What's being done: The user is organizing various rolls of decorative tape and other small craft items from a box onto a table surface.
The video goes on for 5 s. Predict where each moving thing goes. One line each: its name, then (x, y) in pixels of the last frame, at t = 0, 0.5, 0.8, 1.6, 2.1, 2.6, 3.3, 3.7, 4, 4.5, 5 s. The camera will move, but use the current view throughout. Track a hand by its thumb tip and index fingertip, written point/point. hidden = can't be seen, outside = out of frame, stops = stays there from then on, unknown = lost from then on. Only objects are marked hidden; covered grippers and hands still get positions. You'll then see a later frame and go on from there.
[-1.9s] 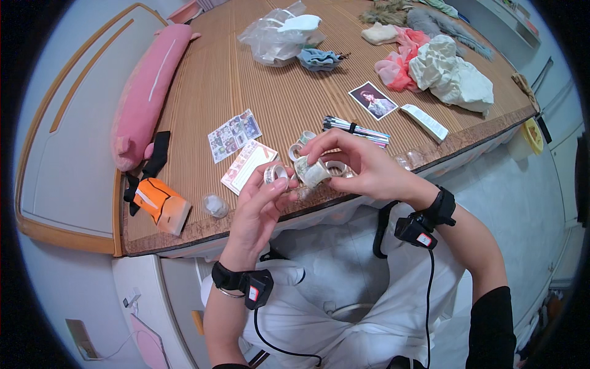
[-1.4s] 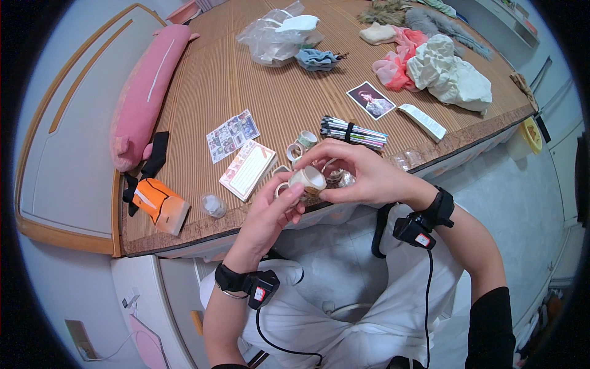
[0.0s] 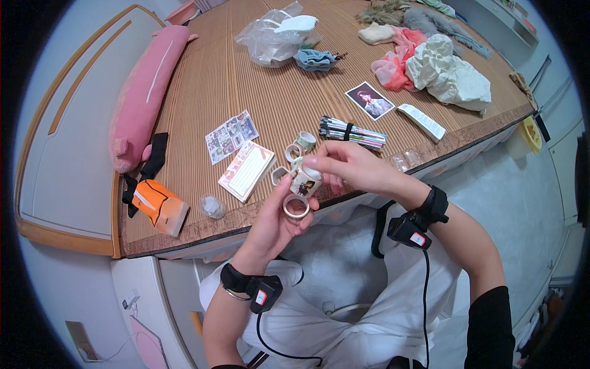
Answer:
wide beige illustrated tape roll: (306, 181) (300, 179) (307, 166) (302, 171) (298, 178) (297, 183) (299, 184) (301, 183) (300, 188) (303, 187) (328, 144)
narrow white tape roll: (296, 207) (295, 212) (286, 201) (281, 193) (283, 203) (285, 204) (288, 202) (288, 199) (291, 203) (291, 199) (267, 174)
left hand: (284, 176)/(313, 186) (271, 174)/(312, 190) (270, 173)/(302, 181) (297, 185)/(292, 165) (271, 174)/(298, 179) (267, 178)/(299, 177) (268, 176)/(304, 178) (272, 171)/(298, 176) (274, 174)/(304, 176) (277, 172)/(303, 182) (275, 172)/(266, 167)
right hand: (307, 164)/(318, 173) (309, 203)/(295, 170) (309, 190)/(306, 159) (309, 192)/(310, 158) (305, 207)/(308, 166) (306, 205)/(302, 163) (312, 199)/(306, 169) (313, 196)/(311, 169) (308, 205)/(303, 176) (309, 206)/(303, 179) (325, 152)/(332, 142)

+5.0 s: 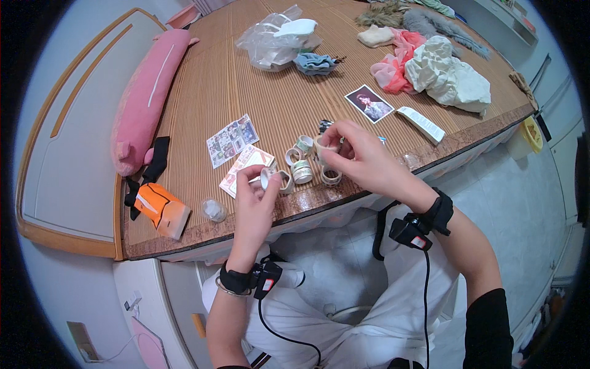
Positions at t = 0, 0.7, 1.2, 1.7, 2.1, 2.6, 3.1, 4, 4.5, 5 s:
wide beige illustrated tape roll: (327, 148) (328, 165) (330, 165) (329, 165) (329, 165) (327, 166) (339, 148) (337, 145) (327, 155) (302, 174)
pale gray patterned tape roll: (285, 182) (279, 191) (289, 180) (290, 177) (274, 188) (284, 188) hidden hidden hidden hidden
stack of green and white tape rolls: (301, 172) (301, 172) (301, 172) (301, 172) (301, 172) (301, 172) (312, 175) (308, 186) (308, 187) hidden
dark patterned tape roll: (331, 174) (331, 174) (332, 177) (332, 177) (331, 177) (329, 178) (333, 159) (331, 156) (318, 167) (306, 186)
left hand: (275, 175)/(267, 171) (288, 189)/(277, 167) (282, 180)/(274, 164) (267, 169)/(275, 169) (284, 186)/(269, 171) (301, 187)/(289, 161) (314, 191)/(308, 176) (313, 196)/(304, 182) (313, 196)/(300, 157) (308, 200)/(287, 149)
right hand: (324, 156)/(331, 146) (330, 180)/(333, 162) (329, 188)/(324, 156) (329, 181)/(324, 154) (330, 185)/(323, 150) (329, 186)/(321, 155) (332, 169)/(332, 137) (329, 166)/(332, 133) (317, 178)/(316, 139) (312, 196)/(296, 151)

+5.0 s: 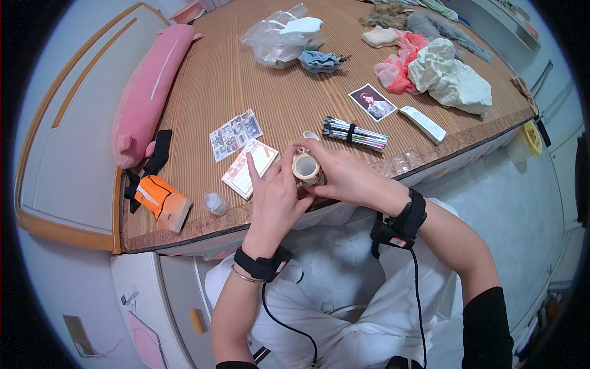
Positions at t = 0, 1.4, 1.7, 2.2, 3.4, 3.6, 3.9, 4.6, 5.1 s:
wide beige illustrated tape roll: (307, 168) (308, 158) (311, 153) stops
dark patterned tape roll: (311, 180) (312, 170) stops
clear plastic tube container: (216, 203) hidden (213, 205) (228, 185) (292, 186) (304, 181) (309, 172) (294, 189) (296, 195)
small white plastic disc: hidden hidden hidden (236, 178) (215, 178) (216, 177) (213, 188) stops
left hand: (311, 195)/(293, 143) (236, 182)/(213, 160) (220, 208)/(205, 193) (238, 192)/(213, 180) (205, 179)/(203, 178) (208, 180)/(205, 177) (205, 185)/(200, 184) (302, 208)/(297, 192) (304, 214)/(305, 202)
right hand: (315, 191)/(301, 146) (314, 188)/(313, 155) (316, 184)/(315, 140) (311, 179)/(313, 132) (307, 204)/(293, 167) (315, 194)/(302, 162) (314, 186)/(311, 149) (302, 207)/(287, 171) (306, 210)/(287, 179)

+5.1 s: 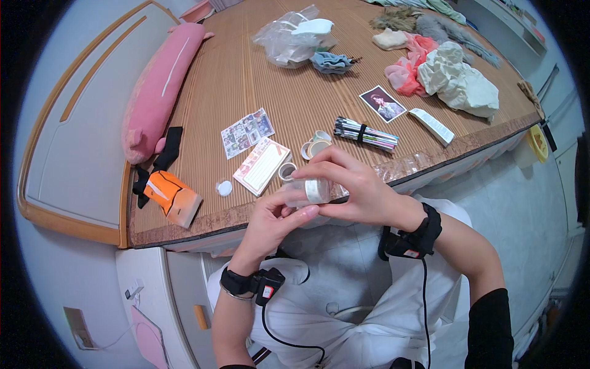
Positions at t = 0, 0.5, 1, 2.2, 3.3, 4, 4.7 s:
narrow white tape roll: (288, 171) (288, 171) (287, 171) (317, 174) (358, 131) hidden hidden
pale gray patterned tape roll: (289, 182) (289, 182) (288, 181) (327, 176) hidden hidden hidden
clear plastic tube container: (308, 192) (344, 130) (341, 135) (323, 176) (356, 133) (359, 153) (357, 160)
left hand: (314, 211)/(316, 200) (272, 178)/(262, 160) (294, 183)/(285, 163) (311, 195)/(295, 164) (311, 164)/(314, 136) (305, 161)/(307, 143) (332, 176)/(323, 131)
right hand: (317, 208)/(300, 176) (333, 149)/(341, 117) (334, 157)/(338, 118) (318, 196)/(319, 156) (348, 147)/(353, 117) (356, 166)/(361, 142) (357, 171)/(357, 148)

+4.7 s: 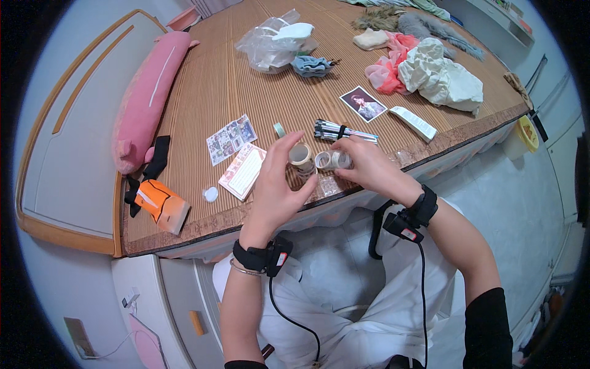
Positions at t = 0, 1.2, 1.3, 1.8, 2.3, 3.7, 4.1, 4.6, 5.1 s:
wide beige illustrated tape roll: (301, 156) (280, 137) (282, 136) (288, 137) stops
stack of green and white tape rolls: (306, 173) (306, 173) (306, 173) (306, 173) (306, 170) (288, 168) (290, 177) (291, 181) (285, 181)
dark patterned tape roll: (304, 167) (288, 145) (290, 143) (292, 145) stops
clear plastic tube container: (339, 161) (344, 149) (344, 149) (345, 148) (339, 147) (309, 180) (303, 178) (302, 183) (288, 182)
colorful patterned tape roll: hidden (304, 165) (304, 165) (304, 165) (304, 165) (272, 166) (275, 178) (274, 178) (254, 171)
left hand: (312, 178)/(301, 134) (294, 148)/(277, 125) (296, 147)/(280, 123) (300, 145)/(283, 123) (309, 170)/(295, 150) (296, 177)/(279, 151) (293, 190)/(283, 164) (288, 185)/(277, 164) (274, 178)/(257, 155)
right hand: (340, 171)/(338, 149) (341, 161)/(342, 135) (340, 160)/(343, 133) (340, 158)/(343, 131) (336, 158)/(339, 130) (303, 197)/(303, 164) (297, 195)/(298, 163) (293, 200)/(291, 168) (282, 200)/(279, 174)

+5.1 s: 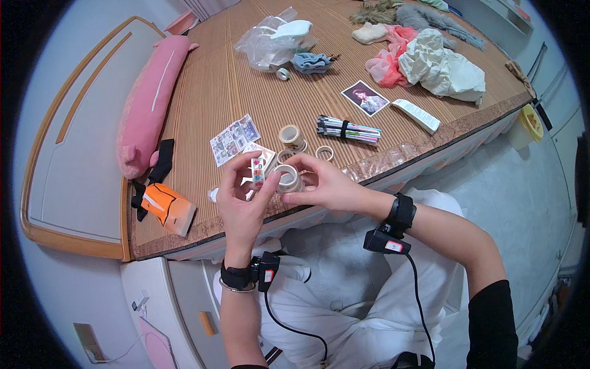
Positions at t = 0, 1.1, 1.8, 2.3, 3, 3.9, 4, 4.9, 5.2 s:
stack of green and white tape rolls: (288, 179) (291, 176) (296, 177) (300, 176) (307, 167) (287, 167) (283, 167) (294, 162) hidden
clear plastic tube container: (291, 180) (294, 176) (298, 177) (301, 176) (311, 167) (305, 168) (308, 169) (328, 145) (319, 160)
colorful patterned tape roll: (257, 171) (247, 171) (267, 173) (279, 172) (277, 167) (272, 165) (269, 166) hidden hidden
left hand: (277, 176)/(259, 154) (261, 173)/(247, 157) (283, 178)/(268, 162) (282, 179)/(273, 157) (270, 166)/(273, 159) (257, 157)/(280, 158) (255, 158)/(277, 158) (303, 165)/(290, 155) (299, 164)/(289, 146)
right hand: (285, 199)/(282, 172) (289, 196)/(288, 164) (293, 193)/(290, 163) (294, 193)/(292, 162) (312, 180)/(308, 154) (309, 184)/(304, 156) (309, 184)/(305, 155) (316, 158)/(323, 127) (310, 175)/(312, 142)

